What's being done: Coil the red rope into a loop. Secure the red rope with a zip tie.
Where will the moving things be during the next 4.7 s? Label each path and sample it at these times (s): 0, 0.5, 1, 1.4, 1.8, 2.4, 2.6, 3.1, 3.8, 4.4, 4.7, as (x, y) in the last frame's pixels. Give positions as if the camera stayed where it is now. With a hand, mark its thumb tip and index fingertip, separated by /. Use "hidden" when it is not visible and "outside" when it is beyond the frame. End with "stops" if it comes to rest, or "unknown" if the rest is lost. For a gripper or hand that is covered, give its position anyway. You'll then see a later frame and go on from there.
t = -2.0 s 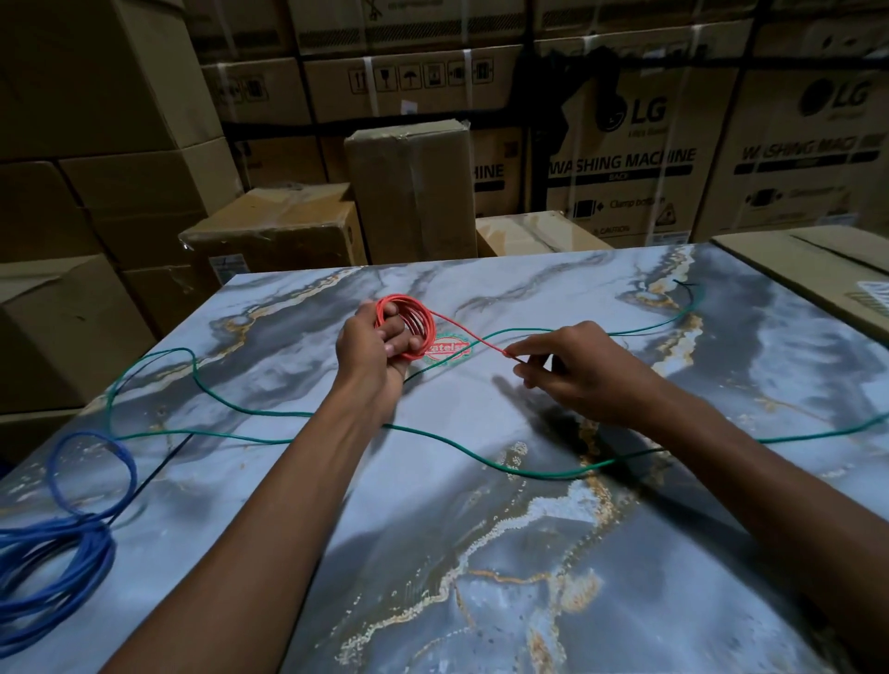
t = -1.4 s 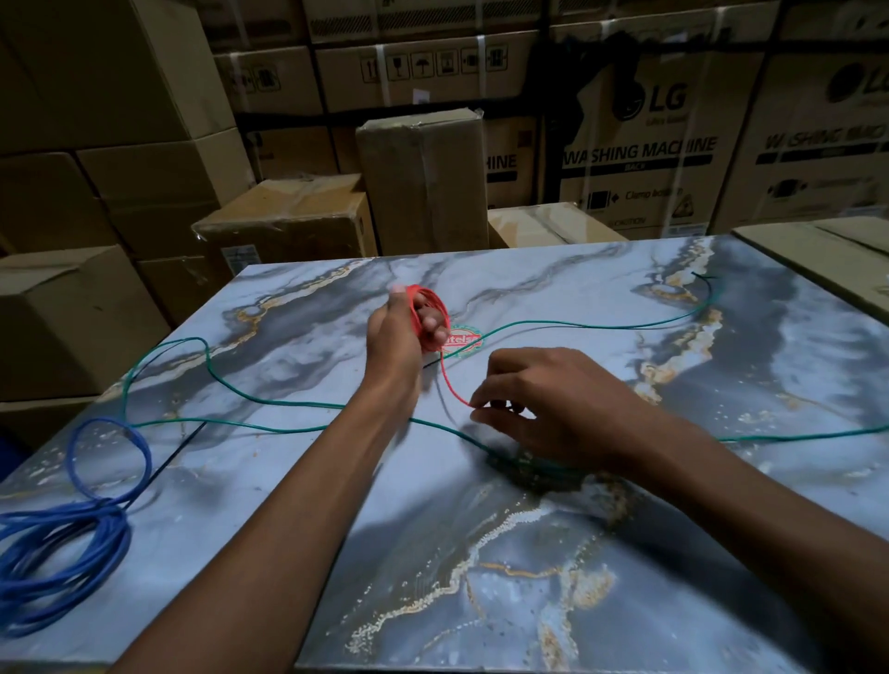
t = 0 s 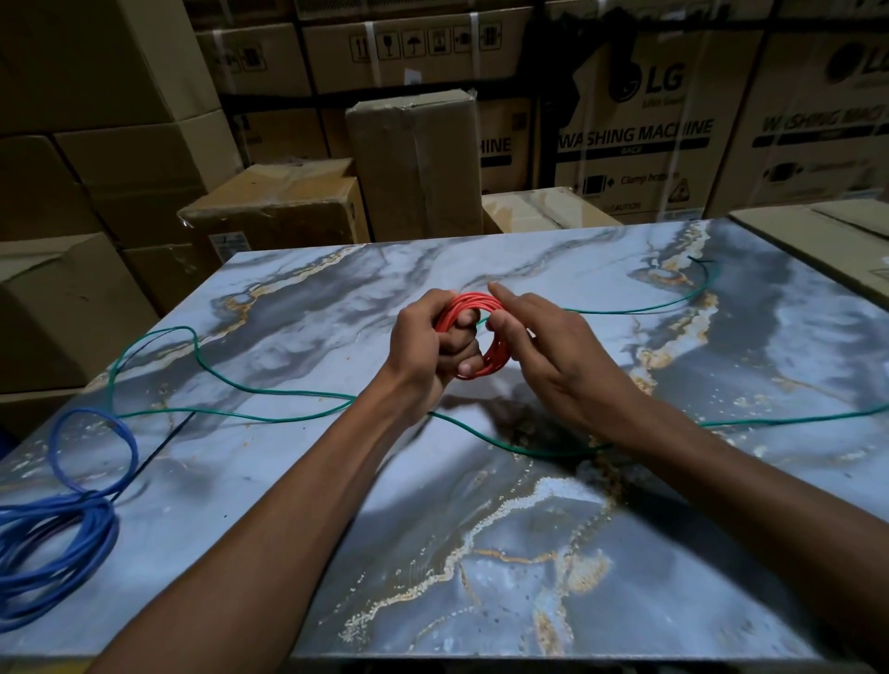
red rope: (474, 333) (489, 342) (498, 337) (496, 340) (505, 333) (507, 341) (518, 342) (590, 327) (798, 325) (810, 326) (809, 327)
left hand: (455, 300)/(461, 323) (457, 294)/(483, 330) (475, 289)/(496, 328) (479, 294)/(486, 336) (475, 277)/(508, 330) (491, 301)/(495, 343) (500, 301)/(504, 343) (563, 277)/(577, 319) (777, 276)/(769, 327) (782, 282)/(781, 330) (784, 282)/(783, 329)
right hand: (498, 312)/(488, 283) (506, 314)/(513, 347) (512, 306)/(514, 324) (508, 308)/(496, 324) (516, 302)/(526, 315) (514, 309)/(511, 331) (527, 308)/(519, 329) (600, 273)/(591, 317) outside outside outside

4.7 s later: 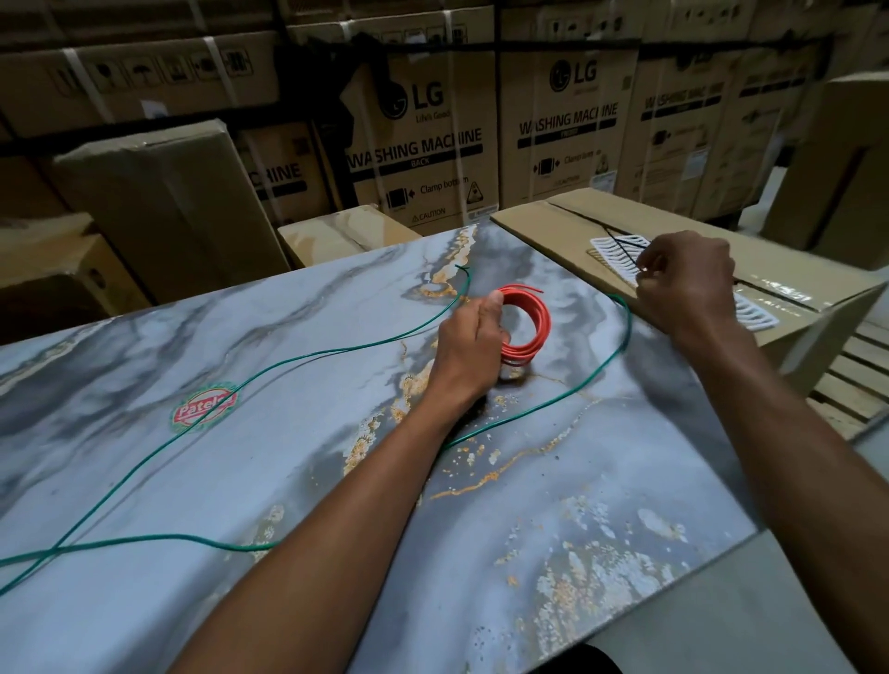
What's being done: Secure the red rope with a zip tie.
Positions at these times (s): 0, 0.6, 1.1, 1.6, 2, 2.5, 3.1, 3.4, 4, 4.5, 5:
red rope: (521, 324) (417, 291) (357, 311) (343, 313) (347, 312) (349, 312) (360, 315) (366, 314) (374, 316) (391, 336) (394, 335)
black zip tie: (632, 257) (451, 277) (407, 295) (359, 305) (326, 307) (356, 308) (361, 316) (362, 321) (340, 329) (361, 343) (346, 286)
left hand: (493, 289)/(505, 330) (374, 286)/(403, 295) (315, 285)/(341, 308) (302, 287)/(333, 317) (305, 287)/(333, 313) (307, 286)/(336, 313) (323, 289)/(348, 318) (335, 287)/(355, 319) (346, 289)/(363, 322) (377, 302)/(389, 332) (376, 297)/(390, 320)
right hand: (652, 275)/(641, 257) (460, 292)/(452, 294) (436, 310)/(432, 319) (406, 316)/(404, 324) (383, 313)/(379, 317) (389, 317)/(386, 312) (389, 321)/(384, 309) (391, 326)/(386, 318) (382, 335)/(382, 331) (390, 315)/(400, 326) (386, 301)/(385, 277)

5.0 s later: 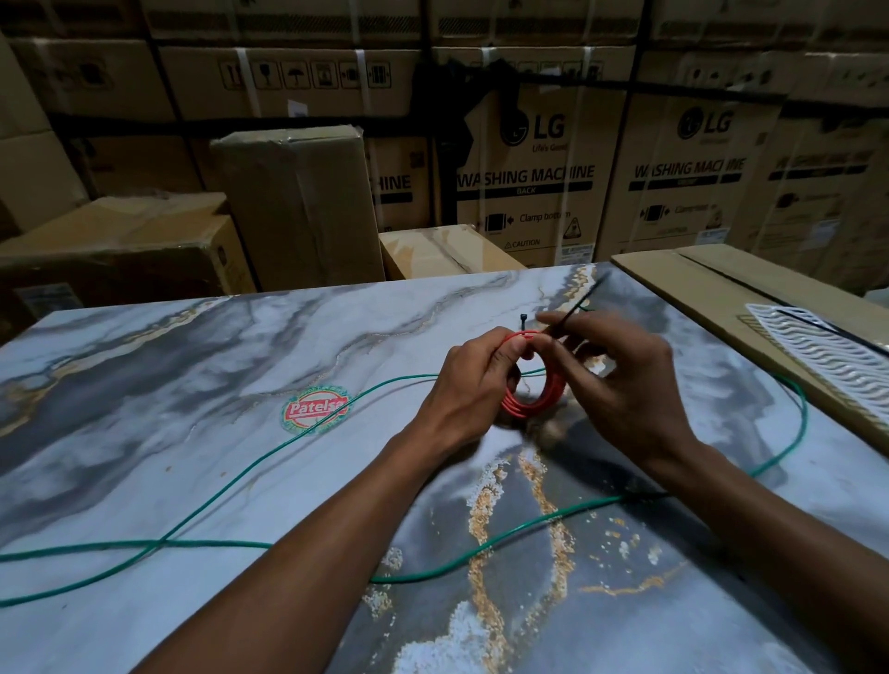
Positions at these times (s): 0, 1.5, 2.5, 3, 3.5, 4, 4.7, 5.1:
red rope: (535, 377) (543, 390) (550, 398) stops
black zip tie: (556, 327) (565, 348) (574, 360) (573, 360) (561, 360) (552, 360) (545, 364) (544, 363)
left hand: (522, 332)/(533, 360) (536, 344)/(539, 376) (544, 353)/(547, 375) (544, 351)/(551, 371) (536, 347)/(548, 369) (532, 348)/(548, 363) (533, 349)/(543, 368) (533, 353)/(543, 372)
right hand: (544, 340)/(542, 312) (563, 336)/(557, 321) (568, 341)/(556, 287) (567, 345)/(552, 322) (564, 352)/(545, 330) (556, 355)/(554, 348) (562, 351)/(554, 302) (556, 361)/(550, 282)

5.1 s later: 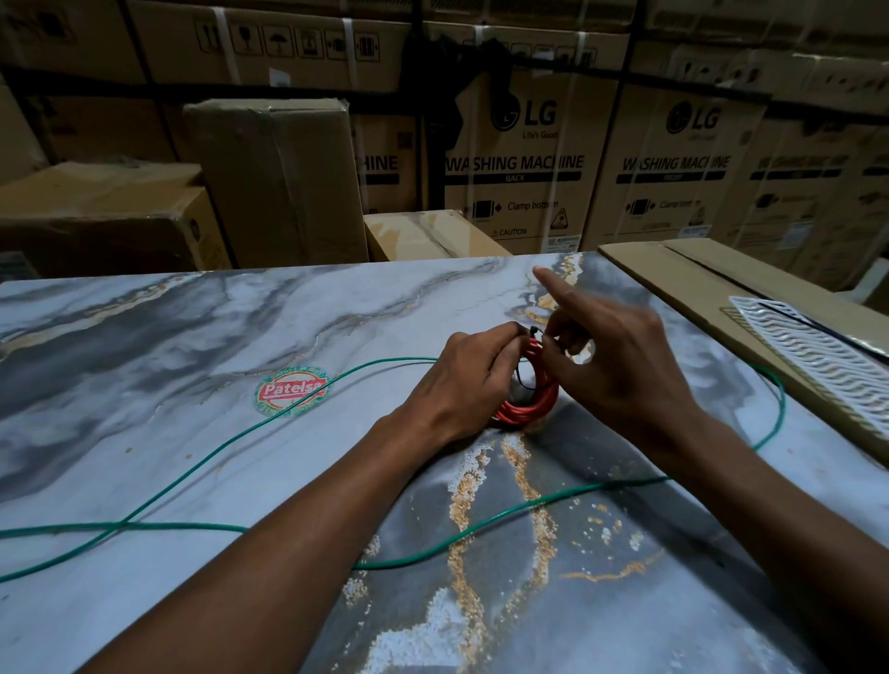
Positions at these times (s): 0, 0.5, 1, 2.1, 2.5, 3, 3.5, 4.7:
black zip tie: (531, 347) (530, 346) (532, 347) (530, 355) (542, 345) (556, 319) (570, 303) (574, 288)
right hand: (543, 345)/(540, 263) (544, 340)/(547, 262) (539, 345)/(550, 260) (546, 327)/(536, 335) (561, 315)/(551, 329) (554, 315)/(548, 306) (558, 310)/(545, 323) (547, 312)/(538, 318)

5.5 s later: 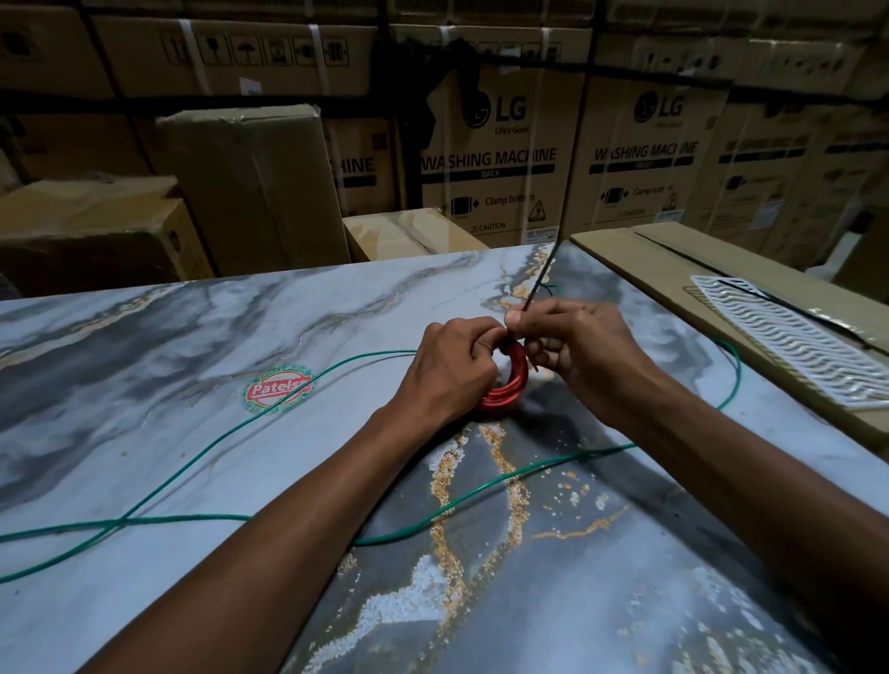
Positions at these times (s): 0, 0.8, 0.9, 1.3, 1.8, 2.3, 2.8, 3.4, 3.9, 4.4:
red rope: (504, 374) (493, 365) (487, 360) (481, 340) (479, 330) (450, 375) (193, 602) outside outside outside
black zip tie: (535, 288) (512, 282) (497, 281) (482, 257) (486, 248) (439, 272) (215, 410) outside outside outside
left hand: (489, 332)/(507, 344) (486, 310)/(493, 343) (478, 304)/(486, 340) (458, 290)/(477, 303) (424, 282)/(446, 304) (348, 388)/(371, 401) outside outside outside outside/(82, 657)
right hand: (514, 327)/(512, 329) (529, 287)/(517, 303) (500, 324)/(499, 312) (493, 333)/(492, 305) (501, 320)/(500, 298) (478, 350)/(465, 331) (238, 542)/(242, 515) outside outside (147, 544)/(142, 491)

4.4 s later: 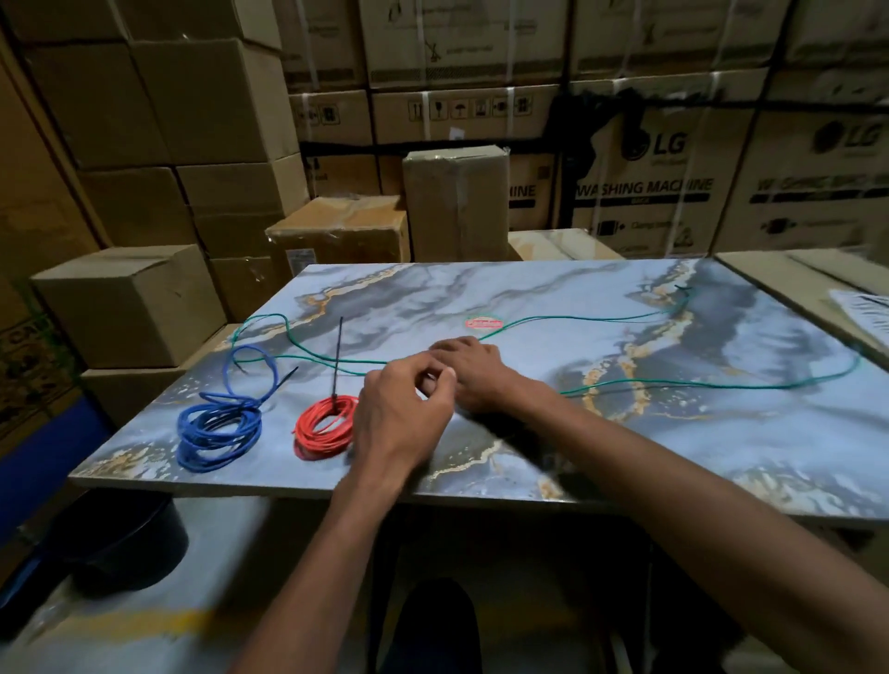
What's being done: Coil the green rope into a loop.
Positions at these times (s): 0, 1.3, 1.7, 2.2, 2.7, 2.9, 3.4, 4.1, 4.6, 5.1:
green rope: (535, 386) (568, 343) (559, 344) (556, 339) (575, 362) (572, 354) (562, 344) (572, 339) stops
left hand: (450, 367)/(447, 378) (515, 332)/(516, 338) (497, 311)/(495, 323) (514, 296)/(532, 314) (566, 342)/(579, 347) (561, 318)/(563, 286) (547, 287)/(539, 310) (561, 282)/(568, 299) (564, 283)/(577, 296) (562, 274)/(582, 273)
right hand: (429, 376)/(421, 356) (632, 318)/(639, 351) (663, 330)/(681, 303) (626, 320)/(614, 295) (638, 300)/(630, 296) (609, 304)/(593, 294) (650, 264)/(658, 273) (592, 286)/(583, 284) (597, 306)/(604, 257) (587, 294)/(580, 301)

